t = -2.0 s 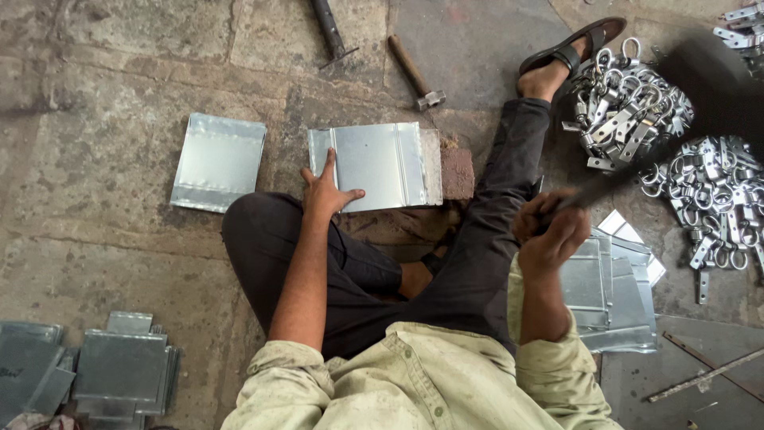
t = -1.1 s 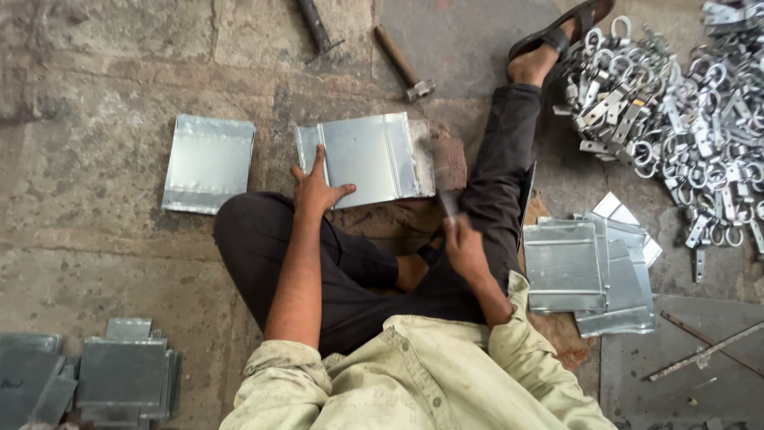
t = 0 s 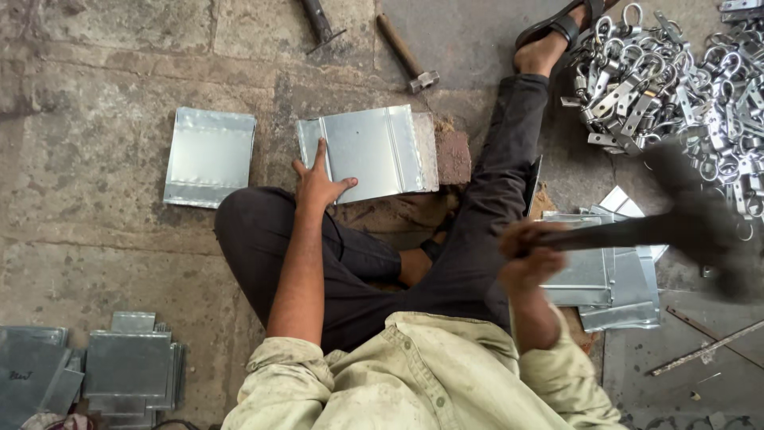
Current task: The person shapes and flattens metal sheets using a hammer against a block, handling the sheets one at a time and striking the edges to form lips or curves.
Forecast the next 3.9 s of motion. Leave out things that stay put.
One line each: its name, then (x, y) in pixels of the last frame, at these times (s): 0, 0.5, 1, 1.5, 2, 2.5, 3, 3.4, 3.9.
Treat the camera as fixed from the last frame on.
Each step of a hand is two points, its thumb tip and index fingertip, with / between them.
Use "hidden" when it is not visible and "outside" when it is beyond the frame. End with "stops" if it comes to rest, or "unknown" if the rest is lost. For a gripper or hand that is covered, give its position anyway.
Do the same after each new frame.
ribbed metal sheet with a small hole: (359, 154) (360, 149) (367, 147) (359, 143) (356, 139) (365, 144) (352, 152) (381, 109) (356, 121)
ball-peen hammer with a metal handle: (621, 233) (567, 182) (485, 179) (476, 184) (431, 186) (441, 190) (431, 193) (486, 185) (487, 181)
left hand: (357, 182)/(318, 137) (355, 179)/(313, 140) (362, 172)/(321, 135) (353, 171)/(311, 137) (352, 175)/(314, 139) (338, 159)/(306, 143) (316, 154)/(312, 161) (302, 132)/(327, 132) (340, 156)/(333, 137)
right hand: (530, 237)/(513, 231) (536, 230)/(520, 236) (485, 224)/(480, 238) (480, 225)/(476, 242) (444, 221)/(446, 223) (447, 225)/(451, 222) (441, 225)/(444, 222) (481, 215)/(474, 219) (488, 208)/(477, 218)

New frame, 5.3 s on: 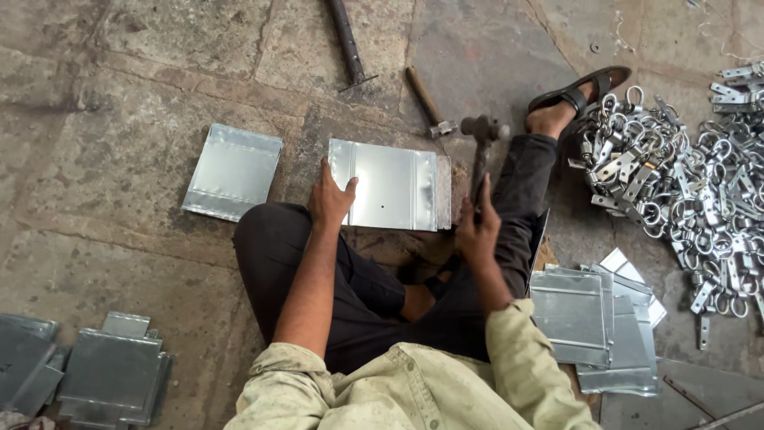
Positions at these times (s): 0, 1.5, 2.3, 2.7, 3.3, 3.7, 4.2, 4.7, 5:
ball-peen hammer with a metal handle: (480, 167) (465, 209) (447, 233) (441, 236) (663, 347) (469, 233) (669, 318) (611, 222) (553, 275)
right hand: (465, 201)/(484, 175) (461, 237)/(471, 212) (453, 254)/(459, 230) (445, 259)/(445, 270) (647, 364)/(591, 307) (477, 267)/(473, 265) (576, 290)/(550, 263) (570, 267)/(556, 257) (519, 274)/(501, 257)

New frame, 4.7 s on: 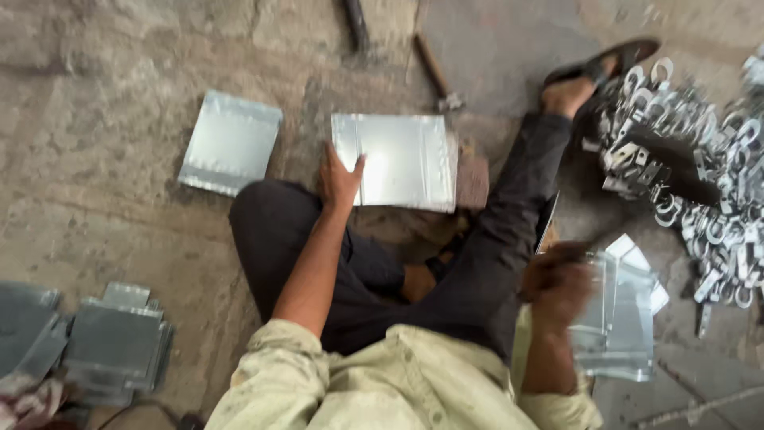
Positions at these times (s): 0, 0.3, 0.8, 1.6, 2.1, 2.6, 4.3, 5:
ribbed metal sheet with a small hole: (389, 160) (387, 160) (392, 157) (393, 166) (393, 164) (395, 170) (399, 172) (398, 176)
ball-peen hammer with a metal handle: (621, 221) (555, 270) (685, 285) (521, 231) (695, 274) (564, 170) (529, 206) (547, 219)
left hand: (364, 156)/(326, 140) (361, 157)/(324, 145) (366, 156)/(330, 148) (369, 164)/(329, 151) (370, 163)/(327, 151) (370, 170)/(330, 152) (375, 170)/(330, 151) (375, 174)/(332, 152)
right hand: (573, 263)/(559, 252) (521, 267)/(504, 248) (611, 285)/(576, 251) (510, 253)/(492, 238) (636, 274)/(588, 253) (556, 236)/(536, 244) (544, 232)/(531, 230) (545, 241)/(525, 224)

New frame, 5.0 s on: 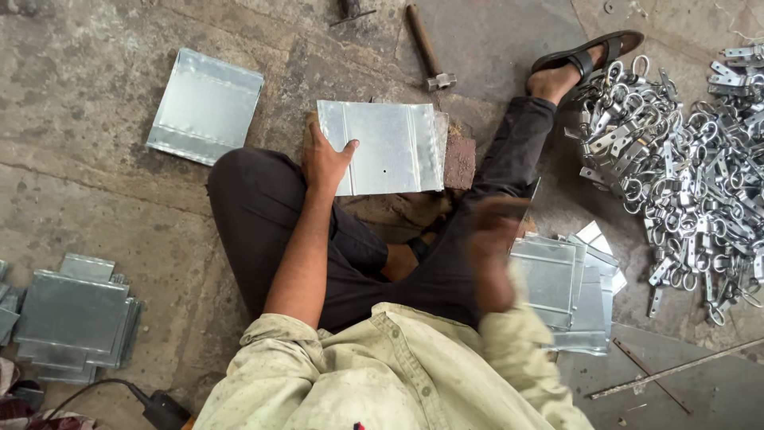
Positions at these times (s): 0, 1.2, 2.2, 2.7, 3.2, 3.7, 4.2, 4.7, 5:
ribbed metal sheet with a small hole: (380, 147) (382, 154) (379, 159) (382, 159) (384, 162) (383, 164) (381, 161) (384, 156) (382, 153)
ball-peen hammer with a metal handle: (531, 203) (686, 214) (438, 176) (677, 236) (616, 117) (442, 158) (515, 166) (633, 135) (458, 164)
left hand: (356, 143)/(310, 114) (352, 144)/(310, 116) (352, 148)/(310, 124) (354, 148)/(309, 126) (355, 152)/(315, 130) (355, 151)/(315, 129) (352, 151)/(313, 129) (354, 146)/(315, 125) (352, 142)/(313, 122)
right hand: (528, 224)/(509, 206) (632, 239)/(598, 218) (463, 201)/(456, 206) (618, 229)/(615, 200) (550, 196)/(532, 187) (453, 197)/(446, 210) (516, 179)/(493, 167) (578, 187)/(548, 188) (462, 202)/(456, 206)

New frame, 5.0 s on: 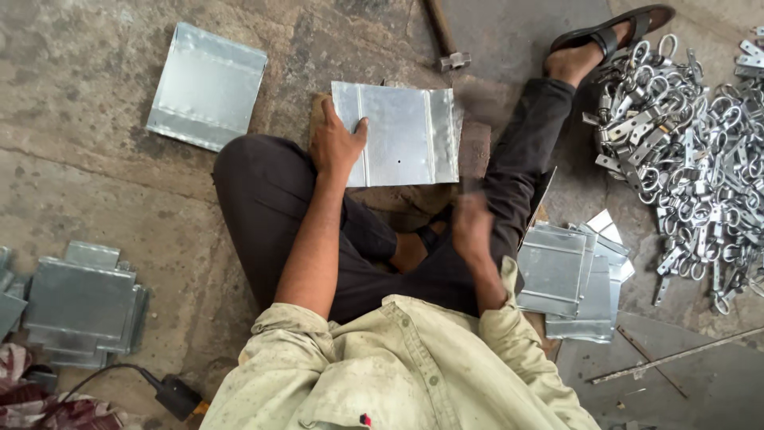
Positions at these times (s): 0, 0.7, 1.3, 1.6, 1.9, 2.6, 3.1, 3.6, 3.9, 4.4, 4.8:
ribbed metal sheet with a small hole: (395, 134) (377, 79) (388, 85) (397, 115) (395, 118) (377, 126) (379, 117) (382, 109) stops
ball-peen hammer with a metal handle: (475, 149) (483, 171) (485, 180) (488, 176) (484, 176) (499, 159) (481, 115) (495, 148) (484, 135) (458, 152) (473, 161)
left hand: (365, 121)/(326, 98) (340, 112)/(311, 101) (350, 91)/(333, 91) (360, 116)/(341, 112) (344, 85)/(322, 63) (343, 116)/(309, 85) (345, 107)/(311, 78) (346, 101)/(311, 73) (345, 101)/(310, 74) (341, 94)/(306, 68) (339, 94)/(305, 69)
right hand: (476, 189)/(470, 193) (481, 201)/(467, 213) (468, 207)/(463, 220) (472, 201)/(464, 216) (469, 202)/(461, 215) (491, 184)/(477, 192) (476, 152)/(463, 167) (479, 172)/(466, 183) (477, 170)/(464, 184) (467, 182)/(455, 191) (476, 191)/(462, 206)

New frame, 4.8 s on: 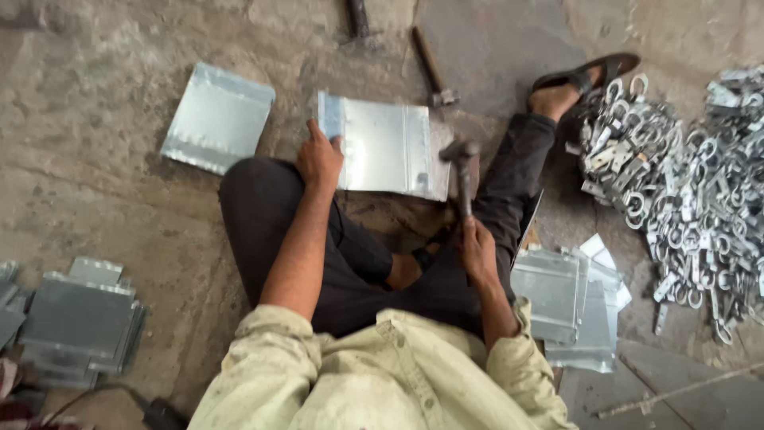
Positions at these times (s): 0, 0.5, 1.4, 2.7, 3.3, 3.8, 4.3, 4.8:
ball-peen hammer with a metal handle: (463, 191) (447, 202) (705, 358) (594, 141) (458, 179) (529, 211) (666, 226) (477, 168)
right hand: (468, 218)/(457, 233) (455, 224)/(449, 235) (619, 284)/(586, 252) (594, 207)/(555, 223) (468, 218)/(459, 237) (491, 224)/(475, 214) (641, 247)/(592, 226) (480, 215)/(471, 231)

